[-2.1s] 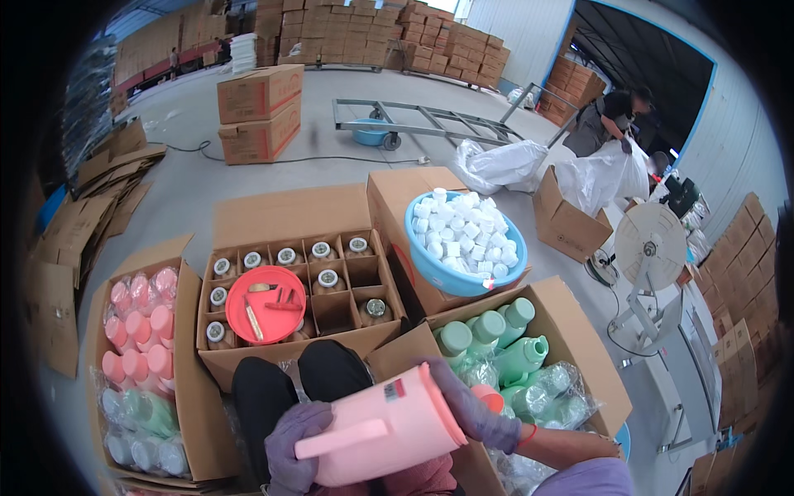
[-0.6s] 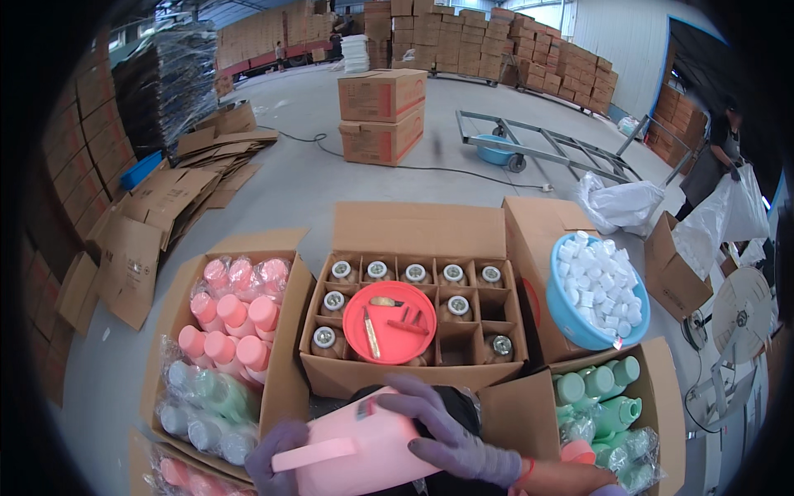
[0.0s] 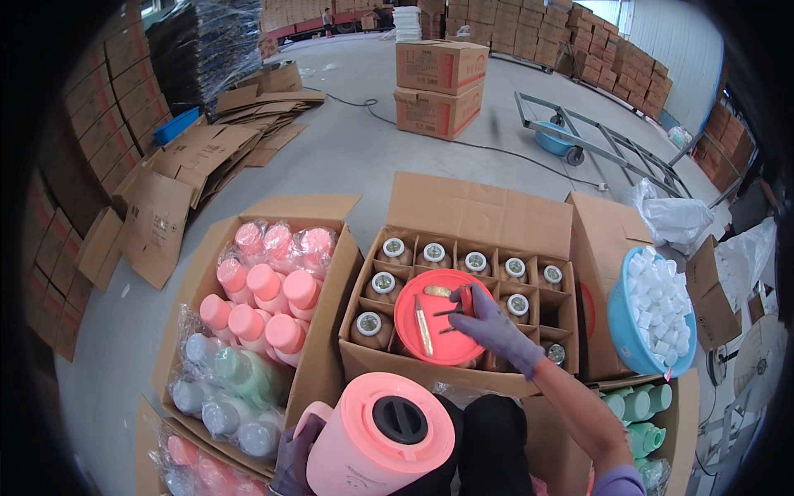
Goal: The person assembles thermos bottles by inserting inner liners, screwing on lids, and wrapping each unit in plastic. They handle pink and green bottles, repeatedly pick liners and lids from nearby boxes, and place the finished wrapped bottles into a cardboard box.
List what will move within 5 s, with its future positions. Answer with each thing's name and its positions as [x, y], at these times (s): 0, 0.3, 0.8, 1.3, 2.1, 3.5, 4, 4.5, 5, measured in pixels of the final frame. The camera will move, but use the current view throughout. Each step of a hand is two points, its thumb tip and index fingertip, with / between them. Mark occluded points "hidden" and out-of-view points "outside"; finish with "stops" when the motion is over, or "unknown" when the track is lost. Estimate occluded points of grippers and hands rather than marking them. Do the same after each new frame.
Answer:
pink thermos: [376, 444] [392, 443] [406, 447] [367, 412] [428, 397] [433, 436] [499, 485] outside [487, 491]
red pronged tool: [460, 306] [465, 403] [488, 326] [464, 325] stops
pink cup cap: [603, 482] [603, 482] [603, 482] [603, 482] [603, 482] [583, 493] [553, 426] [510, 452] [515, 454]
clear plastic bag: hidden hidden hidden hidden hidden hidden [363, 468] [371, 424] [380, 407]
left hand: [314, 430]/[329, 433] [319, 432]/[333, 430] [343, 488]/[339, 456] [339, 485]/[343, 469] [436, 455]/[432, 424] outside/[430, 469] outside/[461, 479] [366, 436]/[357, 426] [356, 385]/[362, 377]
right hand: [455, 313]/[456, 305] [464, 425]/[461, 403] [482, 341]/[477, 344] [601, 289]/[602, 291] [550, 450]/[606, 401] outside/[593, 461] [569, 401]/[529, 378] [524, 406]/[489, 401] [466, 387]/[453, 375]

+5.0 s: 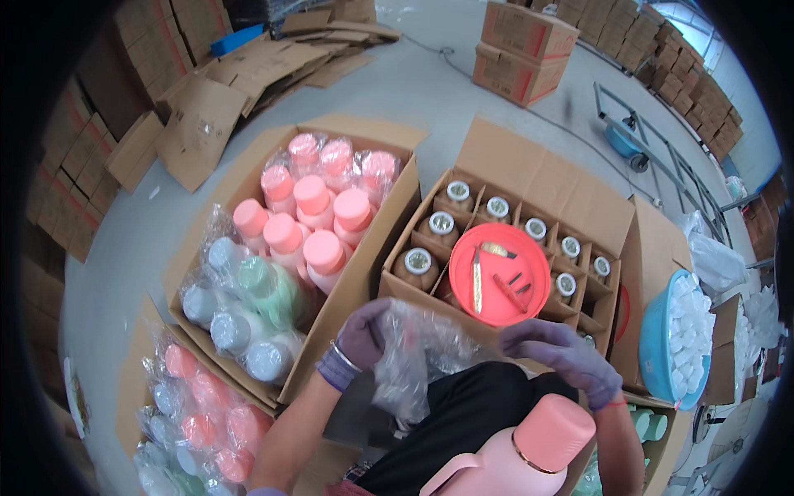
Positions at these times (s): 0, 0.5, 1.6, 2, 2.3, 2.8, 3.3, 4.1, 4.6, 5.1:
pink thermos: [496, 471] [496, 471] outside outside [651, 486] [630, 459] [619, 468] stops
pink cup cap: [555, 433] [555, 433] [543, 454] [616, 463] [702, 457] [662, 445] [626, 468] stops
clear plastic bag: [416, 353] [537, 320] [523, 476] outside [670, 485] [642, 458] [621, 467] stops
green thermos: [629, 466] [629, 466] [629, 466] [629, 466] [628, 464] [627, 462] [626, 459] [581, 381] [510, 440] [506, 479]
green thermos base with black centre: hidden hidden hidden hidden hidden hidden hidden hidden [533, 447] [554, 450]
left hand: [392, 324]/[400, 317] [502, 314]/[498, 303] outside outside outside outside/[499, 492] [499, 494]/outside [583, 395]/[591, 414] [488, 460]/[490, 440] [533, 449]/[535, 407]
right hand: [520, 352]/[505, 337] [572, 294]/[567, 294] outside outside/[587, 483] [660, 480]/[670, 475] [614, 464]/[621, 467] [641, 461]/[644, 460] outside [571, 436]/[572, 431] outside/[560, 429]

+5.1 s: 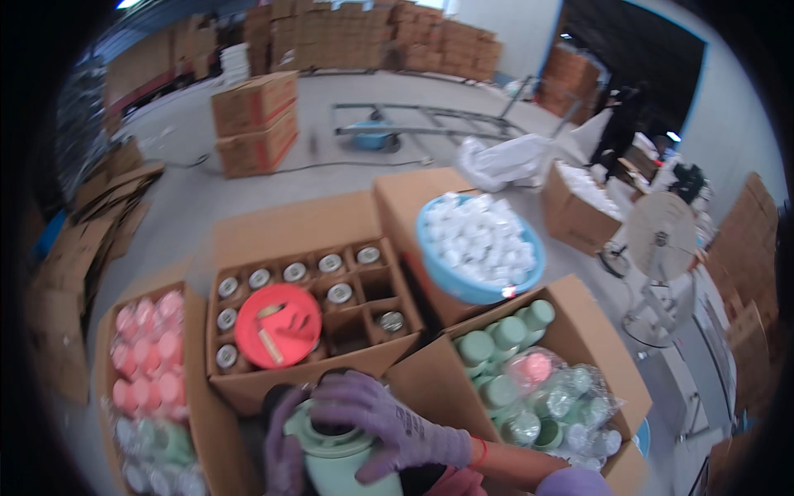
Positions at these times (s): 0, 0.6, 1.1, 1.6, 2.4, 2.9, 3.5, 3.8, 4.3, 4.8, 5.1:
green thermos: [350, 466] [352, 469] [344, 456] [344, 456] [344, 456] [344, 456] [345, 473] [345, 483] [426, 480] [399, 474] [396, 462]
green thermos base with black centre: [333, 425] [333, 425] [313, 383] [243, 326] [217, 352] [228, 405] [317, 424] [315, 434] [464, 446] [456, 436] [459, 436]
silver glass liner: [340, 296] [340, 296] [340, 296] [335, 297] [289, 341] [328, 437] hidden hidden hidden hidden hidden
left hand: [288, 433]/[294, 404] [283, 443]/[284, 401] [291, 386]/[292, 365] [239, 343]/[229, 332] [284, 359]/[263, 320] [234, 423]/[214, 400] [307, 450]/[311, 419] [287, 438]/[296, 414] outside [343, 474]/[348, 461] [343, 461]/[351, 452]
right hand: [351, 481]/[318, 408] [375, 431]/[349, 380] [345, 364]/[335, 353] [329, 309]/[326, 294] [335, 391]/[311, 329] [322, 440]/[328, 428] [351, 398]/[326, 402] [344, 417]/[324, 413] [447, 435]/[438, 420] [449, 424]/[429, 395] [445, 405]/[424, 389]

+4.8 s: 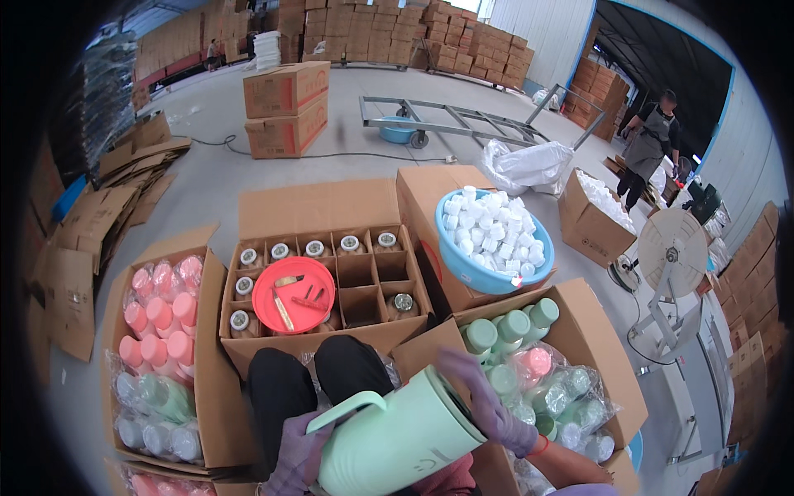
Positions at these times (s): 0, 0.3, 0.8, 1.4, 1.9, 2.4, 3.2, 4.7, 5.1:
red pronged tool: [310, 299] [310, 299] [310, 299] [307, 296] [321, 291] [355, 447] [320, 282] [315, 294] [315, 294]
green thermos: [397, 440] [397, 429] [378, 426] [345, 432] [342, 434] [353, 470] [349, 423] [285, 376] [287, 373]
green thermos base with black centre: [457, 403] [460, 406] [416, 388] [348, 404] [347, 403] [386, 455] [362, 407] hidden hidden
left hand: [344, 428]/[350, 418] [346, 416]/[355, 409] [313, 420]/[323, 412] [301, 441]/[299, 414] [297, 431]/[308, 416] [327, 432]/[352, 423] [317, 466]/[313, 430] [268, 428]/[272, 439] [281, 429]/[290, 426]
right hand: [452, 387]/[436, 362] [450, 372]/[432, 359] [434, 378]/[420, 353] [310, 307]/[315, 301] [330, 317]/[323, 312] [401, 472]/[375, 464] [310, 291]/[318, 288] [341, 374]/[378, 325] [350, 351]/[361, 312]

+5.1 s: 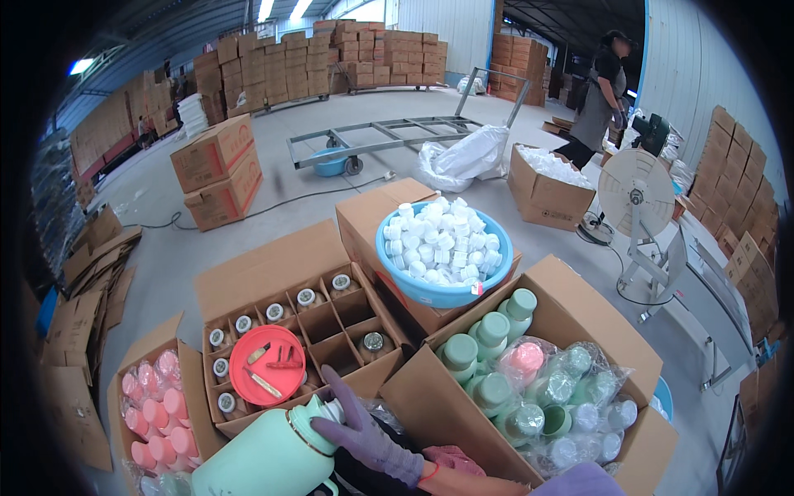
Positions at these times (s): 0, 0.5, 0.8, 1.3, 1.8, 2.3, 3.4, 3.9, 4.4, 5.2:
green thermos: [267, 456] [257, 441] [269, 428] [296, 435] [294, 429] [259, 437] [264, 446] [264, 446] [264, 446] outside
white stopper: [334, 410] [352, 425] [361, 432] [375, 442] [380, 420] hidden hidden hidden hidden hidden
green cup cap: [459, 351] [459, 351] [459, 351] [459, 351] [453, 355] [365, 428] [243, 429] [243, 429] [243, 429] outside
clear plastic bag: hidden hidden hidden hidden hidden hidden [339, 361] [295, 319] [297, 405] outside
left hand: outside [292, 493]/[297, 489] [294, 490]/[299, 485] [269, 492]/[277, 494] [283, 483]/[293, 485] [273, 483]/outside [239, 389]/[231, 366] [275, 331]/[281, 332] outside outside
right hand: [317, 421]/[318, 377] [343, 392]/[330, 374] [343, 393]/[330, 385] [454, 363]/[461, 339] [461, 366]/[440, 360] [382, 461]/[357, 415] [345, 331]/[347, 330] [301, 318]/[308, 276] [371, 442]/[361, 423] outside

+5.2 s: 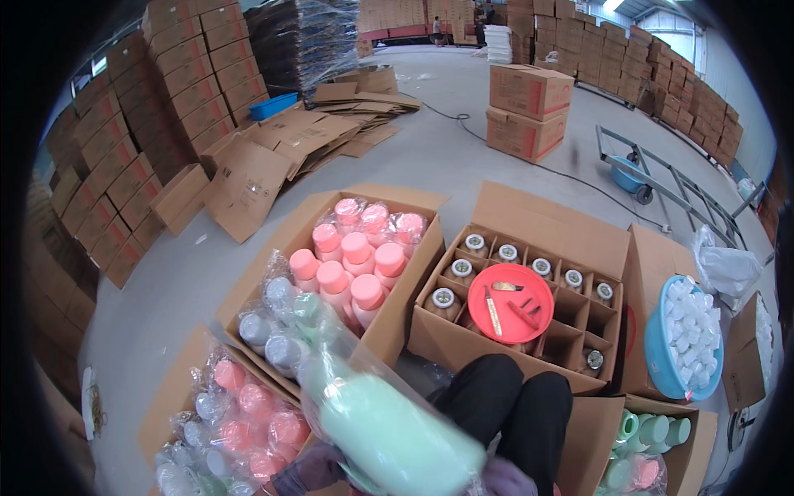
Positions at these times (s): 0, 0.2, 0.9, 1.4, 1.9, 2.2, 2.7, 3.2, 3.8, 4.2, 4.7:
green thermos: [397, 434] [320, 345] [335, 336] stops
green cup cap: [325, 376] [332, 360] [350, 322] stops
clear plastic bag: [378, 415] [339, 354] [340, 329] stops
pink cup cap: [367, 291] [367, 291] [367, 291] [364, 251] [529, 300] [611, 353] [629, 441] stops
pink thermos: [368, 314] [368, 314] [368, 314] [368, 314] [369, 301] [369, 289] [487, 359] [504, 450] [506, 420] [518, 407] [519, 431]
left hand: [341, 450]/[357, 436] [297, 394]/[308, 387] [345, 315]/[332, 318] [372, 276]/[366, 235] [373, 301]/[364, 286] [358, 285]/[361, 262] [439, 479]/[450, 474] [486, 362]/[523, 375] [461, 388]/[450, 367] [481, 377]/[489, 366] [495, 379]/[506, 370]
right hand: outside/[470, 482] [417, 398]/[406, 379] [462, 379]/[460, 362] [456, 370]/[456, 349] [521, 322]/[527, 318] [599, 368]/[609, 366] [586, 391]/[610, 363] [520, 444]/[535, 430] [560, 396]/[572, 369] [533, 421]/[539, 378] [557, 421]/[561, 383]

